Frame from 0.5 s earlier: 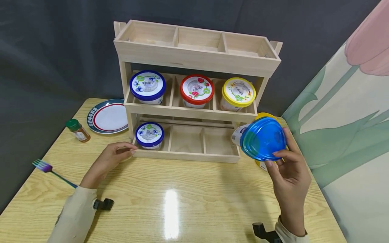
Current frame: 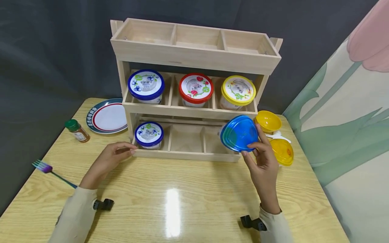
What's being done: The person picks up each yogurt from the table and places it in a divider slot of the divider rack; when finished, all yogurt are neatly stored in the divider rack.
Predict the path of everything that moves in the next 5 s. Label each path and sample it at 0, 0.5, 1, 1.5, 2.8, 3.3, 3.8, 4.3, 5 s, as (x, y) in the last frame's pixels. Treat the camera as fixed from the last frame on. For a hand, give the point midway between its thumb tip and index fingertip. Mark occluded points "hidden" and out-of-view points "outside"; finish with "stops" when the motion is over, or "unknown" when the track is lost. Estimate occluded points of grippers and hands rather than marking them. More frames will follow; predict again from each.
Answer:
yogurt cup with blue triangular lid: (239, 134) (227, 135) (227, 137) (222, 138) (223, 135) stops
yogurt cup with yellow triangular lid: (281, 153) (281, 153) (281, 153) (281, 153) (281, 153) (276, 153) (278, 152) (269, 144) (214, 144)
right hand: (251, 148) (239, 148) (237, 147) (232, 143) (295, 157) (289, 157) (290, 159) (280, 158) (230, 159)

